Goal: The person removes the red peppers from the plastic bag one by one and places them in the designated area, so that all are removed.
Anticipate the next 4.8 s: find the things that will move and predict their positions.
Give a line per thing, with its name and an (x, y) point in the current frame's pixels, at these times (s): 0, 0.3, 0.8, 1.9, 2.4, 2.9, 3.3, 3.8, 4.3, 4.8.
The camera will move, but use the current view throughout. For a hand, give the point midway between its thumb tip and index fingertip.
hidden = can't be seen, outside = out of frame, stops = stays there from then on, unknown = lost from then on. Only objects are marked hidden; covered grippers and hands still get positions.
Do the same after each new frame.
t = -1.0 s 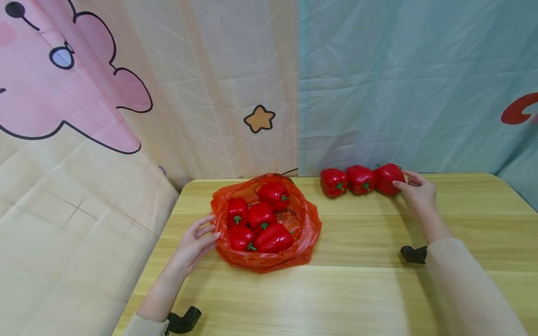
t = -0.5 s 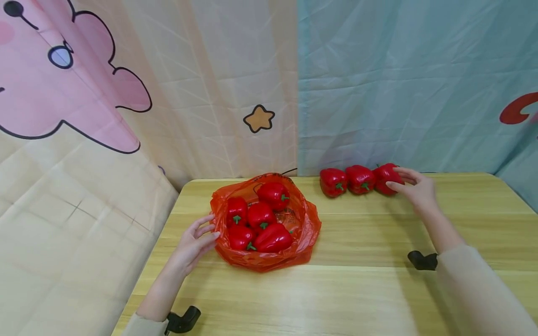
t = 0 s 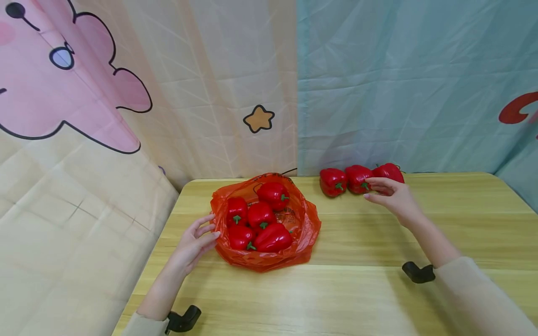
red bell pepper: (273, 238) (273, 238) (273, 238) (273, 238) (273, 238) (273, 237) (273, 237) (274, 234) (275, 230) (279, 222)
right hand: (365, 187) (344, 198) (309, 219) (280, 232) (277, 234) (276, 236) (276, 236) (277, 231) (280, 227) (285, 219)

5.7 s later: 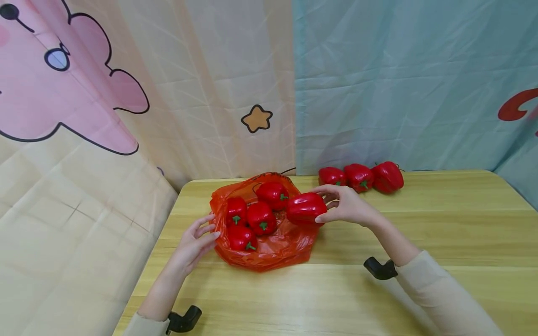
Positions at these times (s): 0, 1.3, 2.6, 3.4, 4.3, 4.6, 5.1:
red bell pepper: (306, 209) (342, 210) (344, 206) (343, 203) stops
right hand: (312, 207) (349, 207) (351, 202) (348, 198) (349, 198) (347, 195) (332, 193)

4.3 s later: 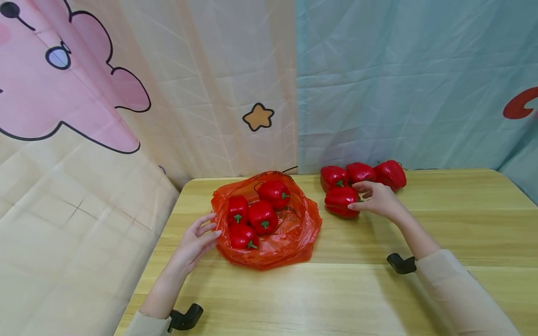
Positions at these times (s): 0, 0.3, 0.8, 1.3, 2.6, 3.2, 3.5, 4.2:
right hand: (351, 197) (349, 194) (334, 193) (312, 192) (273, 180) (271, 181) (271, 184) (272, 188)

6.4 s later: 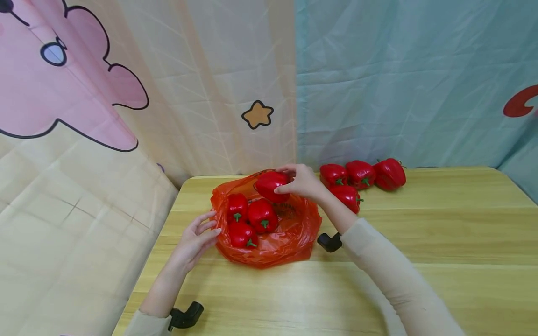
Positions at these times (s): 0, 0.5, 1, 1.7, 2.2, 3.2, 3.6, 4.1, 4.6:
red bell pepper: (273, 186) (280, 186) (292, 183) (305, 183) (315, 184) (341, 183) (358, 184) (375, 187) (385, 192)
right hand: (274, 181) (282, 180) (295, 178) (310, 178) (320, 180) (347, 179) (366, 179) (387, 182) (395, 187)

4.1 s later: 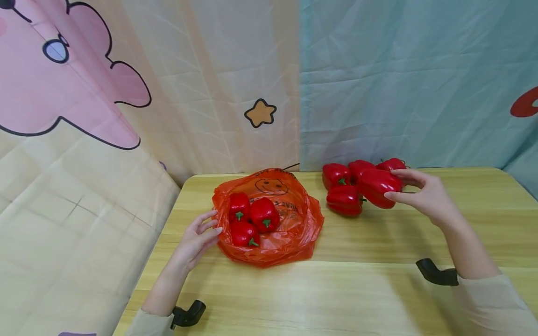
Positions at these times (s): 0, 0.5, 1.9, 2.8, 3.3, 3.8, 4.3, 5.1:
red bell pepper: (379, 188) (388, 192) (386, 203) stops
right hand: (390, 183) (399, 187) (394, 197) (390, 195) (394, 190) (387, 184) (364, 183) (314, 183)

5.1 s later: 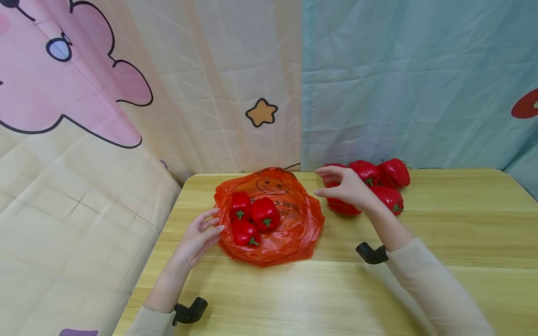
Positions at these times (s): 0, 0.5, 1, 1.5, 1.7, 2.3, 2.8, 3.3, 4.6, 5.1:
red bell pepper: (265, 215) (265, 215) (265, 215) (265, 215) (265, 215) (266, 215) (266, 215) (268, 215) (277, 201) (288, 195)
right hand: (314, 183) (288, 188) (275, 191) (262, 195) (259, 199) (257, 210) (259, 214) (262, 214) (273, 200) (285, 194)

